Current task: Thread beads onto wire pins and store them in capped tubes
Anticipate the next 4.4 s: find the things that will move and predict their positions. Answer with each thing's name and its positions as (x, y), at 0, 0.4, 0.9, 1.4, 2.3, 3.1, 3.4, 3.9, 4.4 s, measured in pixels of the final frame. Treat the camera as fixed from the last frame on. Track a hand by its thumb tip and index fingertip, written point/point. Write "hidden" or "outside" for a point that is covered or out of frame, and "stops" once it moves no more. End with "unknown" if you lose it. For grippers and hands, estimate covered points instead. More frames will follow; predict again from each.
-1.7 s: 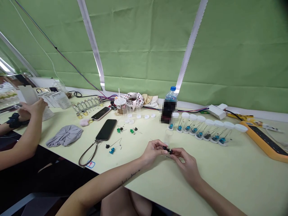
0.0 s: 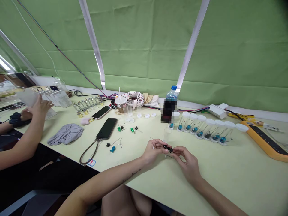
right hand: (173, 154)/(173, 151) (179, 149)/(174, 149) (179, 149)/(177, 152) (174, 155)/(173, 151) stops

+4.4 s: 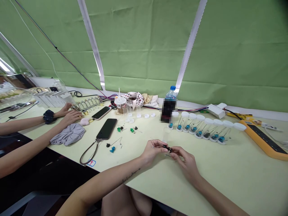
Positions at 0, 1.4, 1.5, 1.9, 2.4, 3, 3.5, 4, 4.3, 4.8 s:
right hand: (172, 153)/(171, 150) (172, 154)/(171, 151) (172, 154)/(170, 151) (172, 154)/(171, 149) (172, 154)/(171, 152) (172, 154)/(171, 151) (174, 154)/(170, 153) (180, 154)/(171, 151) stops

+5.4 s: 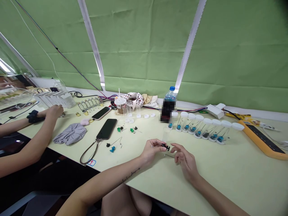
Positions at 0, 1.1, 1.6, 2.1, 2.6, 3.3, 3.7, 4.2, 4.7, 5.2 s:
wire pin with black beads: (166, 146) (167, 150) (167, 150) (165, 149) (171, 154) (171, 131) (169, 129) (166, 135) (165, 138) (165, 140)
left hand: (167, 150)/(166, 144) (169, 153)/(167, 147) (169, 154)/(167, 149) (169, 154)/(166, 150) (175, 161)/(173, 156) (169, 140)/(164, 127) (169, 141)/(168, 130) (170, 142)/(167, 128) (168, 141)/(166, 131) (168, 141)/(167, 134)
right hand: (180, 152)/(171, 147) (171, 155)/(169, 151) (170, 156)/(168, 154) (177, 152)/(173, 151) (179, 149)/(174, 152) (181, 123)/(179, 128) (180, 118)/(178, 123) (172, 129)/(174, 135) (170, 131)/(168, 134) (169, 130)/(169, 135)

